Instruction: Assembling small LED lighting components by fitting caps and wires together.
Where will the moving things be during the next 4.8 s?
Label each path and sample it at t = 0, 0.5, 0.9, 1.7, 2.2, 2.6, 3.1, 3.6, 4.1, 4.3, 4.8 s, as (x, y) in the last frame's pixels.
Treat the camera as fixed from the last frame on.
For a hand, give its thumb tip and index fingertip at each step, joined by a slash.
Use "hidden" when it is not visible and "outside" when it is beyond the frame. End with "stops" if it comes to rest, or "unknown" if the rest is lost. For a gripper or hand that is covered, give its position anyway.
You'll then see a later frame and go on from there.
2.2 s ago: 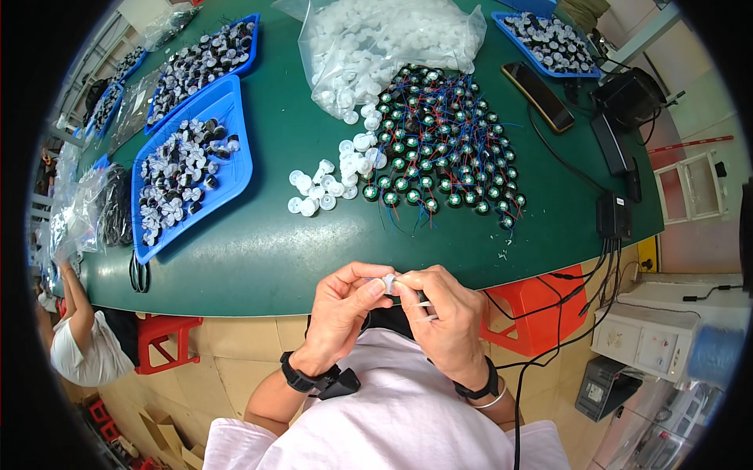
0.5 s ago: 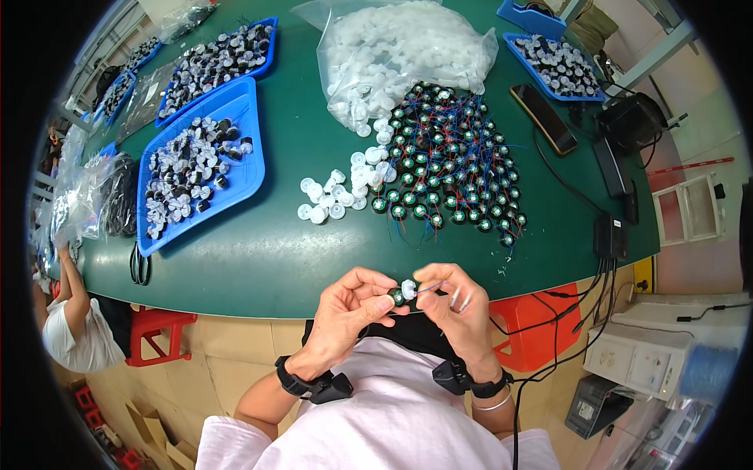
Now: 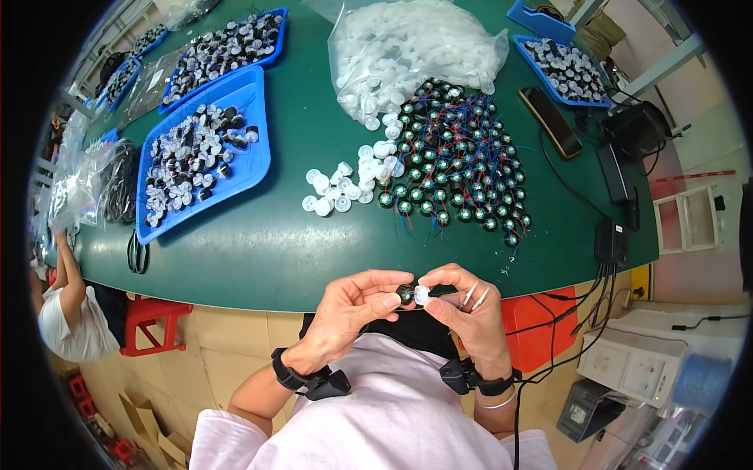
white-tipped tweezers: (474, 298) (472, 302) (463, 304) (439, 306) (458, 305) (442, 339) (489, 291) (416, 271) (420, 293) stops
translucent white plastic cap: (421, 295) (418, 294) (413, 293) (400, 291) (404, 291) (391, 319) hidden hidden hidden hidden hidden
black LED module with red and blue wires: (405, 294) (406, 294) (405, 293) (393, 289) (396, 291) (386, 318) hidden hidden hidden hidden hidden
translucent white plastic cap: hidden hidden hidden hidden hidden hidden hidden (361, 249) (394, 276) stops
left hand: (396, 298)/(404, 278) (400, 299)/(408, 279) (400, 301)/(406, 279) (388, 288)/(399, 284) (389, 291)/(401, 287) (388, 316)/(391, 305) (291, 213)/(288, 196) (353, 255)/(358, 242) (379, 273)/(398, 265) (383, 272)/(397, 265) (390, 266)/(398, 257)
right hand: (429, 301)/(423, 282) (423, 301)/(423, 284) (419, 303)/(418, 286) (409, 297)/(405, 282) (414, 296)/(413, 289) (412, 318)/(416, 318) (461, 261)/(461, 266) (415, 280)/(414, 271) (418, 308)/(418, 298) stops

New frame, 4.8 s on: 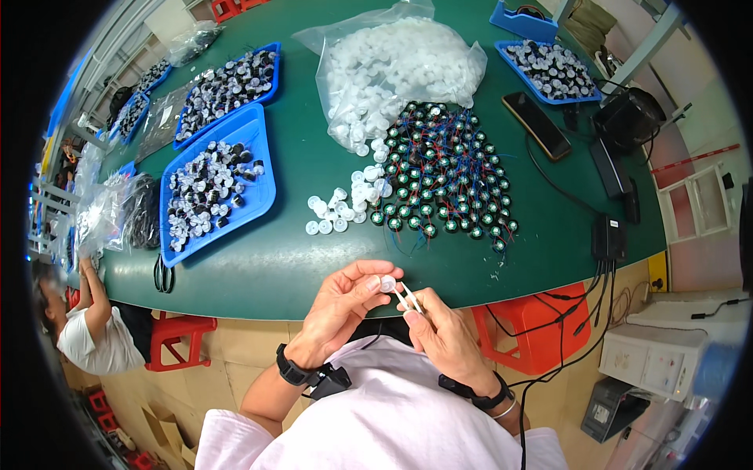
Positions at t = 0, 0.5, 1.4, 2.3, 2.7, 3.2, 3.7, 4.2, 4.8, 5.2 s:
white-tipped tweezers: (409, 301) (410, 296) (494, 274) (428, 300) (434, 304) (440, 304) (444, 321) (443, 321) stops
black LED module with red and blue wires: (498, 244) (498, 244) (498, 244) (417, 301) (427, 300) (431, 296) (430, 302) stops
left hand: (379, 278)/(387, 269) (388, 296)/(389, 281) (392, 288)/(393, 269) (405, 299)/(410, 288) (370, 279)/(379, 277) (369, 282)/(384, 266) (375, 284)/(392, 272) (378, 284)/(394, 273) stops
right hand: (408, 313)/(409, 308) (408, 305)/(400, 305) (495, 279)/(498, 265) (412, 307)/(422, 278) (414, 297)/(419, 296) (418, 290)/(420, 281) (415, 297)/(418, 290) (416, 297)/(419, 289) (414, 296)/(415, 289) (413, 294)/(413, 289)

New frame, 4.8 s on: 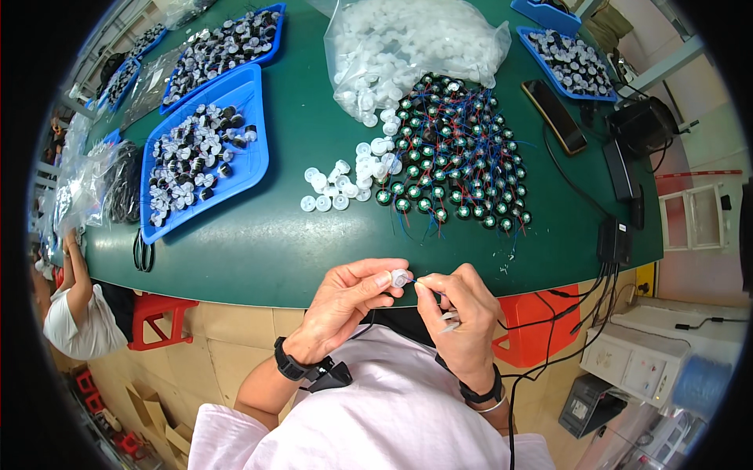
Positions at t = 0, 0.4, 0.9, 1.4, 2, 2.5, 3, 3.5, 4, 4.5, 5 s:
white-tipped tweezers: (451, 320) (448, 319) (450, 320) (447, 319) (432, 305) (437, 292) (433, 293) (439, 291) (431, 292) (437, 287) (457, 277)
translucent white plastic cap: (399, 278) (401, 279) (400, 279) (402, 281) (400, 279) (398, 275) (398, 276) (398, 279) (394, 286) (400, 302) (403, 277)
black LED module with red and blue wires: (440, 298) (438, 298) (436, 299) (437, 299) (433, 288) (433, 285) (430, 288) (430, 286) (415, 288) (401, 326) (397, 291)
left hand: (385, 275)/(401, 262) (386, 277)/(402, 264) (386, 276)/(401, 264) (390, 281)/(404, 267) (391, 279)/(401, 266) (386, 274)/(396, 264) (387, 277)/(397, 263) (393, 288)/(394, 268) (393, 295)/(395, 276) (397, 313)/(402, 267) (386, 295)/(390, 277)
right hand: (422, 288)/(426, 281) (421, 286)/(423, 281) (419, 289)/(421, 285) (419, 287)/(421, 282) (409, 278)/(421, 275) (413, 282)/(421, 275) (415, 283)/(421, 280) (407, 285)/(419, 274) (402, 288)/(414, 277) (404, 307)/(407, 306) (420, 279)/(419, 276)

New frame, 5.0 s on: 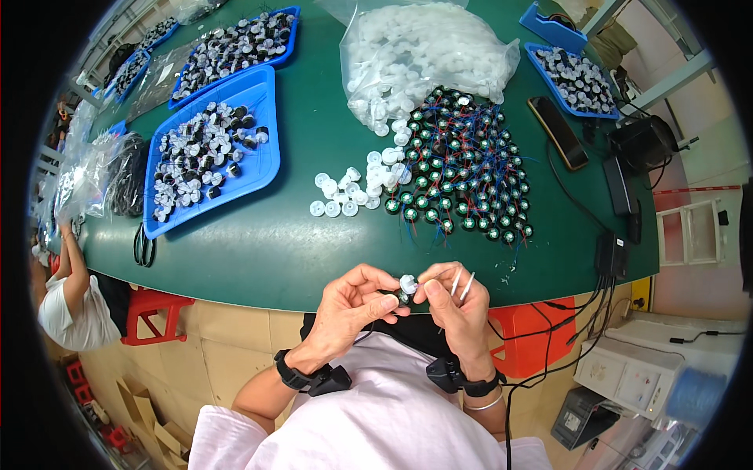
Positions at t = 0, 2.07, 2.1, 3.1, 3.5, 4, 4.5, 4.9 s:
white-tipped tweezers: (461, 286) (433, 315) (434, 315) (439, 319) (495, 324) (434, 315) (427, 292) (424, 298)
translucent white plastic cap: (408, 284) (399, 296) (399, 296) (401, 305) (401, 296) (350, 270) hidden hidden
black LED module with red and blue wires: (402, 297) (393, 296) (393, 296) (396, 303) (402, 289) (357, 267) hidden hidden
translucent white plastic cap: (316, 208) (316, 208) (316, 208) (316, 208) (316, 208) (316, 208) (317, 209) (373, 276)
left hand: (391, 301)/(395, 284) (391, 292)/(398, 290) (391, 292)/(398, 290) (398, 303)/(403, 296) (394, 308)/(400, 282) (347, 275)/(344, 249) (312, 218)/(314, 200) (358, 274)/(378, 260)
right hand: (425, 286)/(424, 284) (409, 305)/(402, 289) (409, 305)/(402, 289) (408, 303)/(410, 298) (451, 309)/(451, 306) (398, 306)/(403, 285) (416, 295)/(410, 276) (421, 304)/(420, 297)

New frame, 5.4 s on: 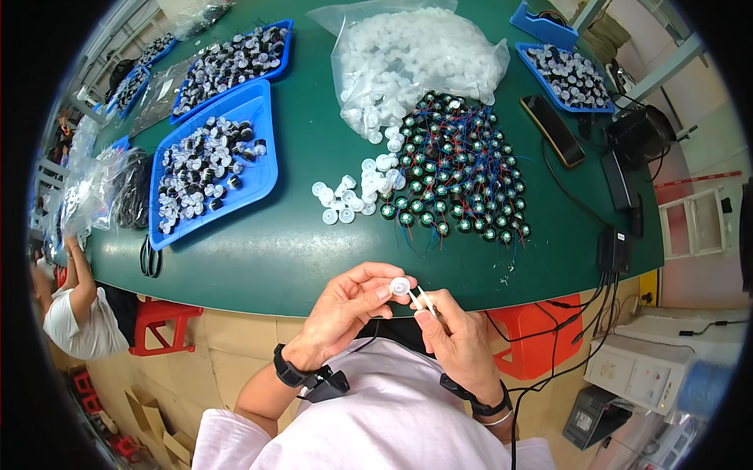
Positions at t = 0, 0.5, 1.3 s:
white-tipped tweezers: (422, 303) (419, 302) (460, 245)
right hand: (420, 313)/(420, 307) (416, 310)/(422, 310) (455, 247)/(455, 228)

